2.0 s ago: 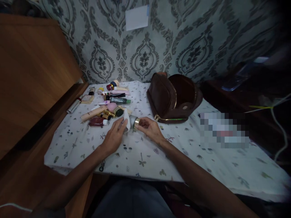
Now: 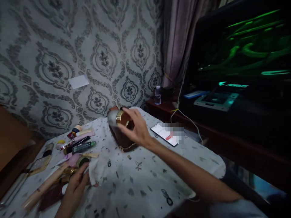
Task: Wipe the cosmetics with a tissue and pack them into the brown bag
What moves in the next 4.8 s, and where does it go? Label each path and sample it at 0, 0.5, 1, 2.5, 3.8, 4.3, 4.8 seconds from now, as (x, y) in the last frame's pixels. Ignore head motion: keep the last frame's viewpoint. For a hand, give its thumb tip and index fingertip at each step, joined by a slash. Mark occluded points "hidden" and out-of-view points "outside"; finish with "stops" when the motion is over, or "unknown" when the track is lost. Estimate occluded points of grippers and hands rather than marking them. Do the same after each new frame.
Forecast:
white tissue: (95, 173) (100, 170) (99, 171) (99, 169) (99, 172) (100, 170) (95, 171)
left hand: (91, 170)/(92, 163) (96, 170)/(95, 166) (94, 170)/(95, 166) (96, 167)/(101, 168) (92, 171)/(93, 168) (95, 169)/(96, 167) (93, 168)/(99, 169)
right hand: (118, 126)/(119, 111) (129, 127)/(126, 125) (127, 129)/(124, 127) unknown

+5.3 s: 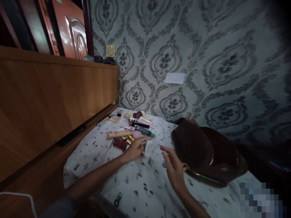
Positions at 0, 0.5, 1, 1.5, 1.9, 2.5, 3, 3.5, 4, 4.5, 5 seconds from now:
white tissue: (149, 147) hidden hidden hidden (135, 127) (167, 163) (157, 148) (152, 148) (147, 147) (152, 151) (149, 150)
foundation bottle with black cap: (120, 113) (120, 113) (120, 113) (123, 112) (141, 134) (154, 154) (160, 162) (154, 163) (157, 161) (155, 170) (154, 165)
left hand: (145, 146)/(151, 141) (112, 116)/(111, 114) (122, 114)/(119, 113) (124, 111)/(122, 109) (136, 133)/(139, 129) (163, 175)/(168, 172) (163, 146)/(161, 143) (157, 143)/(150, 150) (149, 140)/(147, 142) (160, 150)/(156, 154) (154, 148)/(154, 152)
right hand: (163, 151)/(159, 147) (153, 151)/(149, 151) (153, 150)/(149, 151) (153, 150)/(149, 151) (151, 153)/(153, 143) (154, 171)/(156, 169) (163, 168)/(154, 164) (156, 164)/(149, 164) (159, 158)/(152, 163) (155, 164)/(149, 167) (150, 168)/(151, 169)

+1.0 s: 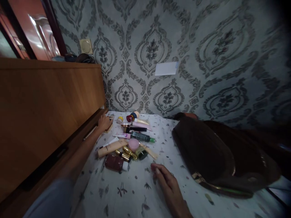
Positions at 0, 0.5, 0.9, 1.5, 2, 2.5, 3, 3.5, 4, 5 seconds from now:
white tissue: hidden hidden (128, 140) (179, 191) (160, 169) (153, 171) (147, 167) (154, 174) (151, 173) (149, 155)
foundation bottle with black cap: (111, 117) (113, 117) (137, 147) (158, 177) (168, 192) (160, 192) (163, 187) (164, 203) (161, 193) (166, 182)
left hand: (112, 120)/(109, 120) (115, 117)/(112, 115) (129, 149)/(133, 140) (176, 214)/(182, 205) (168, 168)/(164, 158) (159, 163)/(152, 172) (148, 157)/(146, 159) (165, 174)/(160, 176) (156, 168)/(157, 174) (150, 161)/(152, 152)
right hand: (155, 168)/(151, 166) (156, 168)/(151, 167) (154, 176)/(154, 157) (163, 207)/(164, 201) (177, 210)/(161, 197) (164, 200)/(154, 193) (166, 185)/(157, 192) (163, 199)/(154, 198) (156, 203)/(158, 200) (164, 192)/(164, 191)

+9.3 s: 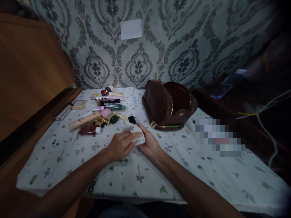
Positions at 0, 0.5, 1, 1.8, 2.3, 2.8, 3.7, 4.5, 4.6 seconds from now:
white tissue: (137, 134) (127, 124) (138, 137) (122, 127) (129, 123) (133, 127) (138, 136) (124, 124) (129, 127)
foundation bottle with black cap: (133, 124) (134, 133) (138, 124) (131, 139) (135, 135) (138, 133) (140, 124) (133, 133) (134, 130)
left hand: (136, 140)/(142, 133) (126, 127)/(127, 117) (136, 144)/(145, 136) (126, 124)/(126, 126) (127, 128)/(129, 118) (130, 134)/(135, 122) (134, 143)/(144, 138) (123, 125)/(127, 119) (125, 129)/(131, 122)
right hand: (135, 122)/(134, 125) (133, 124)/(133, 124) (138, 121)/(136, 124) (126, 132)/(124, 135) (132, 125)/(131, 127) (136, 122)/(135, 125) (140, 118)/(137, 122) (132, 125)/(131, 126) (135, 122)/(135, 123)

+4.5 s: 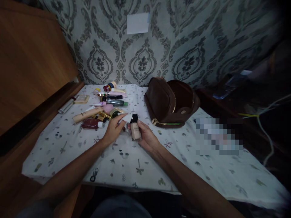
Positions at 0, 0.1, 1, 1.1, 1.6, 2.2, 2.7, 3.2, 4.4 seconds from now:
white tissue: (127, 119) (132, 122) (124, 120) (125, 120) (139, 132) (131, 120) (140, 134) (137, 131) (130, 123)
foundation bottle with black cap: (135, 128) (137, 125) (135, 129) (135, 127) (144, 119) (137, 126) (143, 121) (143, 122) (139, 117)
left hand: (126, 120)/(130, 115) (128, 124)/(133, 117) (126, 118)/(131, 117) (128, 119)/(131, 118) (132, 138)/(144, 135) (127, 123)/(133, 114) (134, 139)/(146, 135) (139, 132)/(137, 128) (131, 129)/(129, 121)
right hand: (135, 120)/(134, 121) (138, 118)/(138, 119) (132, 124)/(131, 121) (135, 121)/(134, 119) (143, 113)/(141, 116) (136, 119)/(135, 118) (143, 115)/(141, 117) (145, 114)/(142, 114) (145, 114)/(143, 115)

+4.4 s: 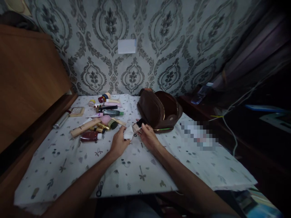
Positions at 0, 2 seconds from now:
foundation bottle with black cap: (137, 127) (197, 97)
left hand: (130, 138)/(128, 131) (130, 132)/(126, 137)
right hand: (141, 124)/(140, 125) (198, 97)/(200, 90)

